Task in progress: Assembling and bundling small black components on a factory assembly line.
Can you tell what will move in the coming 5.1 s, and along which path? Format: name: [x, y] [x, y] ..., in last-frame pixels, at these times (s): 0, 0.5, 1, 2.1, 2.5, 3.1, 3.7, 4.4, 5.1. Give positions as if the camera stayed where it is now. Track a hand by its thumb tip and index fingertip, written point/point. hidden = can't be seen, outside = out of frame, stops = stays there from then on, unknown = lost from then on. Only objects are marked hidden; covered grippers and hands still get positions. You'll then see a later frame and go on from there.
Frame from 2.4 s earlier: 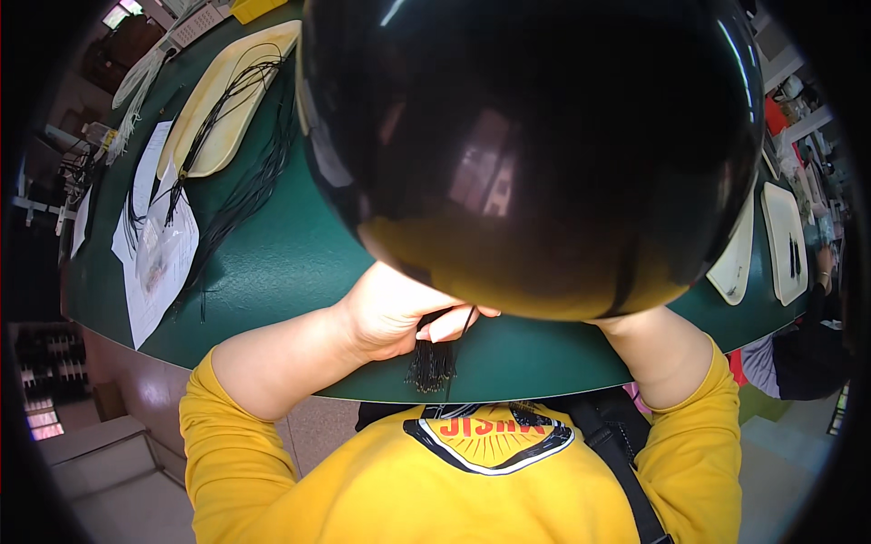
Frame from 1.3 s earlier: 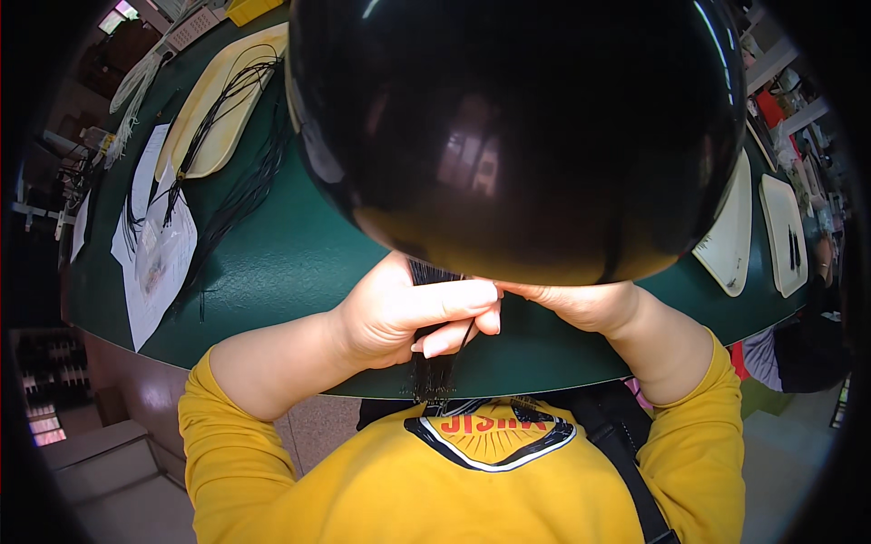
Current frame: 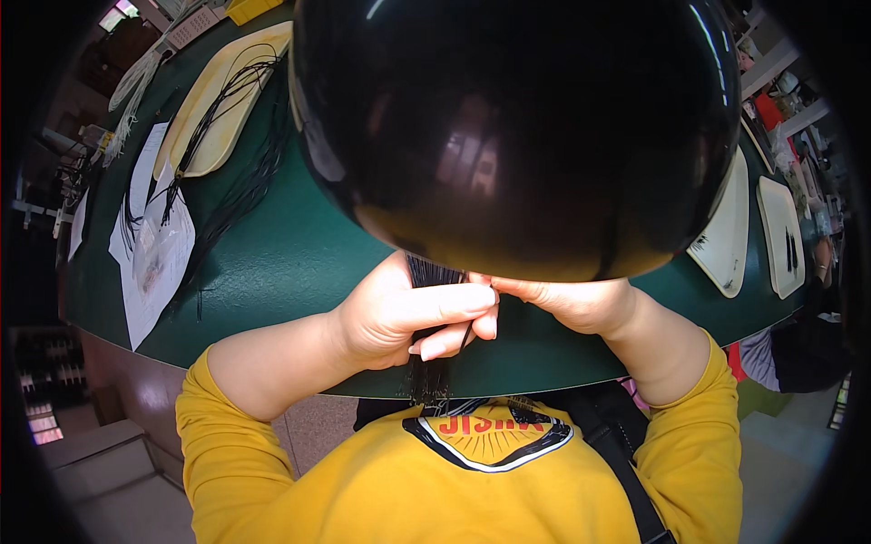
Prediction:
bundle of short black wires: [435, 326] [433, 323] [439, 308] [430, 301] [435, 297] [437, 296] [363, 248] [436, 292] [437, 307]
left hand: [479, 290]/[478, 315] [481, 284]/[483, 306] [489, 284]/[483, 307] [480, 293]/[478, 309] [485, 273]/[506, 284] [489, 282]/[511, 296] [429, 240]/[447, 258] [495, 264]/[510, 278] [482, 263]/[476, 273]
right hand: [490, 276]/[484, 271] [502, 272]/[496, 256] [511, 247]/[509, 239] [498, 274]/[475, 258] [559, 208]/[544, 240] [507, 245]/[491, 235] [548, 160]/[541, 162] [510, 227]/[502, 224] [542, 188]/[540, 195]

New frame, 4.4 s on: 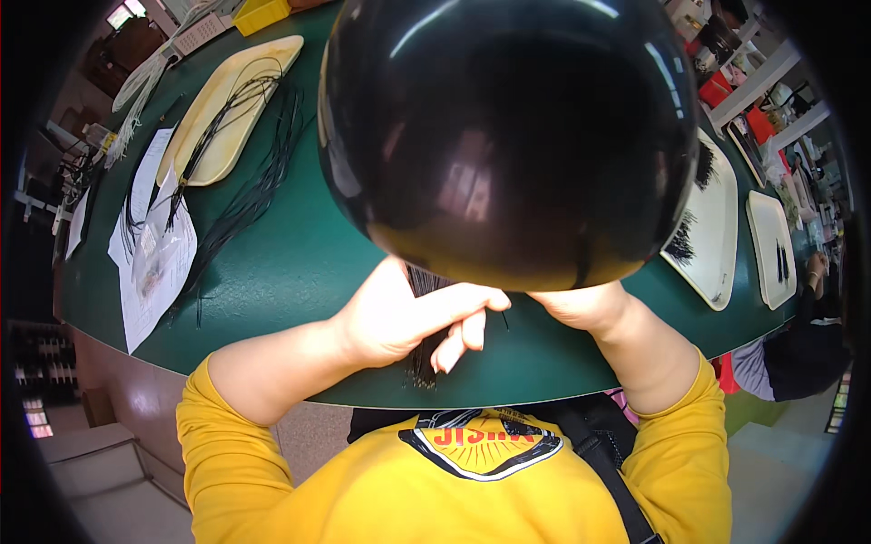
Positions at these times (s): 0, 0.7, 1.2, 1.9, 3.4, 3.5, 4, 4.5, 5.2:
bundle of short black wires: [429, 316] [430, 329] [442, 334] [448, 309] [228, 165] [228, 156] [293, 78] [279, 33] [177, 2]
yellowish cream tray: [230, 110] [230, 110] [230, 110] [230, 110] [230, 110] [230, 110] [233, 123] [230, 89] outside
white tray with two piles of black components: [702, 220] [702, 220] [687, 204] [689, 200] outside stops
left hand: [485, 290]/[499, 303] [473, 288]/[467, 297] [485, 311]/[478, 322] [500, 297]/[483, 333] [248, 153]/[238, 150] [246, 150]/[239, 145] [307, 64]/[308, 69] [281, 36]/[278, 34] outside
right hand: [499, 256]/[492, 253] [531, 217]/[529, 223] [686, 163]/[696, 146] [728, 269]/[726, 265] [665, 148]/[644, 146] [663, 154]/[644, 153] [643, 171]/[629, 169] [642, 170]/[628, 171] [664, 150]/[655, 148]

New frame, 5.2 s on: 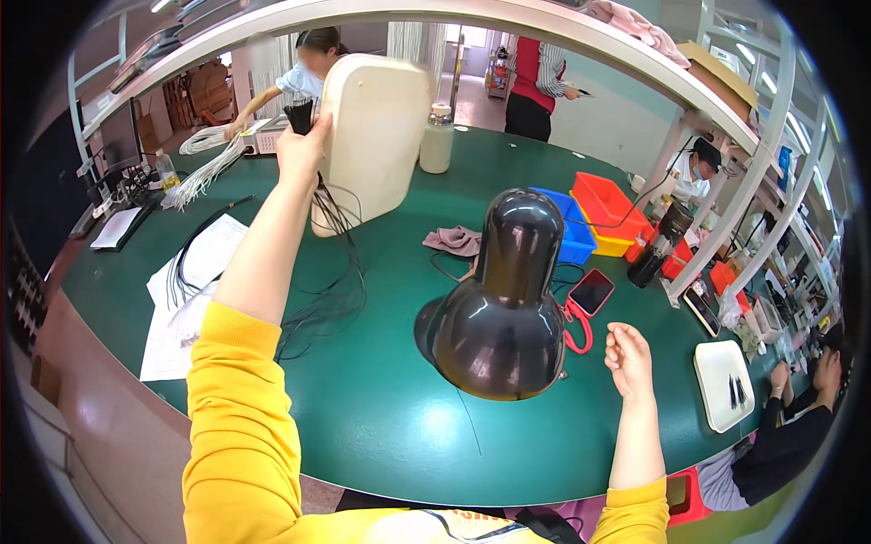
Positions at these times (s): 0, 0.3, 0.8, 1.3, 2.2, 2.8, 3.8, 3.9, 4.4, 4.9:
bundle of short black wires: [299, 122] [319, 114] [292, 85] [285, 312] [442, 427] [435, 445] [426, 460] [427, 461] [429, 464] [423, 470]
yellowish cream tray: [370, 140] [421, 119] [503, 63] [682, 317] [616, 416] stops
left hand: [331, 116]/[325, 122] [366, 110]/[357, 109] [389, 70]/[380, 57] [268, 241]/[287, 260] [475, 413]/[479, 429] [462, 414]/[459, 434] [463, 421]/[465, 435] [462, 421]/[468, 430] [459, 430]/[467, 439] [455, 427]/[459, 435]
right hand: [617, 328]/[610, 326] [635, 296]/[626, 293] [593, 111]/[614, 3] [711, 375]/[733, 354] [537, 406]/[545, 383] [494, 393]/[503, 346] [484, 410]/[485, 381] [488, 409]/[488, 386] [490, 410]/[486, 388] [486, 415]/[500, 364]

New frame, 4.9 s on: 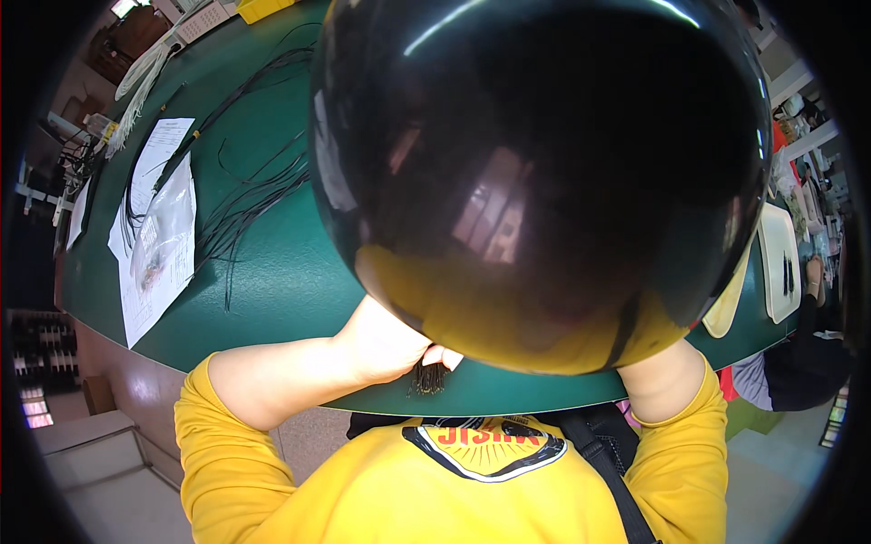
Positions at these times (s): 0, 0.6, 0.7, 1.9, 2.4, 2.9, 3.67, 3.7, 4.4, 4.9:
left hand: [470, 300]/[478, 311] [465, 303]/[471, 311] [465, 300]/[470, 309] [491, 314]/[470, 344] [475, 309]/[474, 322] [487, 318]/[470, 343] [488, 322]/[470, 344] [487, 321]/[471, 342] [468, 317]/[465, 339] [478, 331]/[468, 348]
right hand: [516, 277]/[531, 192] [525, 286]/[553, 181] [523, 276]/[553, 182] [510, 294]/[509, 225] [524, 279]/[532, 197] [509, 285]/[511, 208] [506, 317]/[496, 245] [505, 330]/[488, 255] [517, 285]/[538, 200] [501, 294]/[513, 209]

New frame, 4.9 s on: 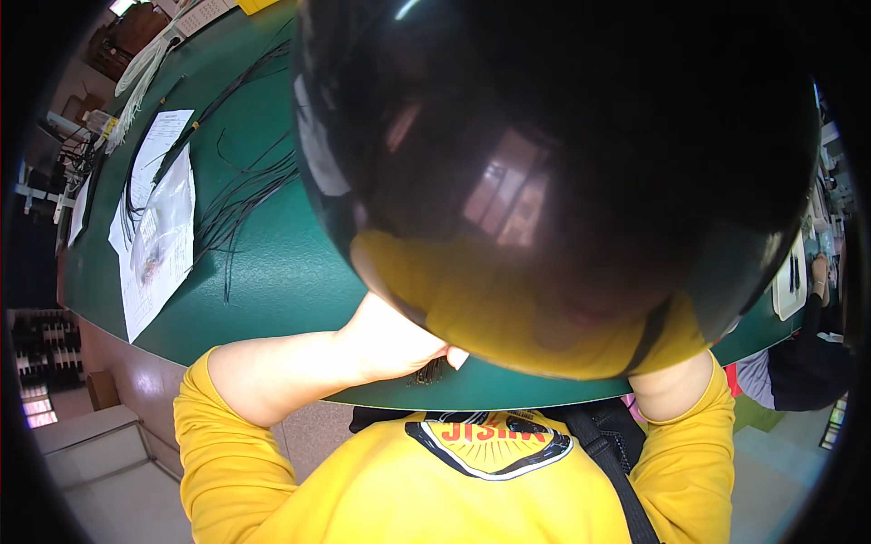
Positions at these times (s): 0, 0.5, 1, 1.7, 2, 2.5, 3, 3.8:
bundle of short black wires: [427, 371] [430, 362] [432, 365] [430, 359] [434, 361] [437, 361] [441, 359] [435, 334]
left hand: [482, 323]/[472, 340] [469, 311]/[468, 320] [475, 306]/[469, 314] [476, 287]/[487, 279] [478, 289]/[498, 278] [456, 283]/[468, 263] [478, 308]/[491, 291] [451, 257]/[479, 268]
right hand: [506, 284]/[520, 197] [518, 288]/[520, 204] [514, 278]/[538, 202] [509, 303]/[494, 243] [521, 282]/[492, 241] [510, 287]/[484, 260] [514, 284]/[496, 258] [682, 169]/[687, 167]

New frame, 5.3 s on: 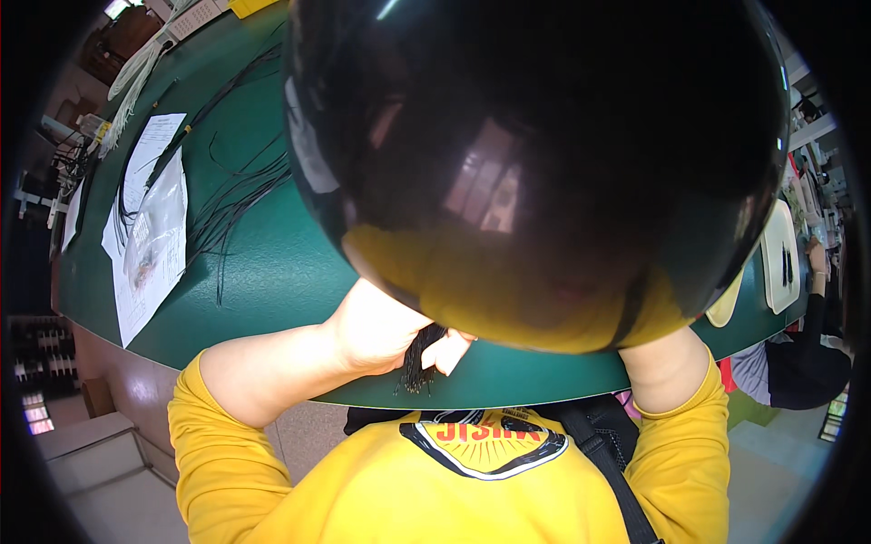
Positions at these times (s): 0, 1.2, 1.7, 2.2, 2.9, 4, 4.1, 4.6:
bundle of short black wires: [421, 354] [419, 360] [420, 358] [419, 366] [415, 366] [434, 360] [436, 359] [397, 326]
left hand: [471, 298]/[472, 313] [472, 299]/[468, 312] [471, 298]/[475, 294] [470, 311]/[472, 314] [468, 303]/[477, 316] [460, 306]/[493, 321] [465, 303]/[494, 320] [458, 285]/[471, 286]
right hand: [536, 227]/[534, 212] [522, 246]/[522, 239] [533, 255]/[530, 258] [523, 273]/[520, 272] [505, 322]/[476, 287] [489, 274]/[467, 258] [490, 275]/[467, 265] [691, 162]/[685, 171]

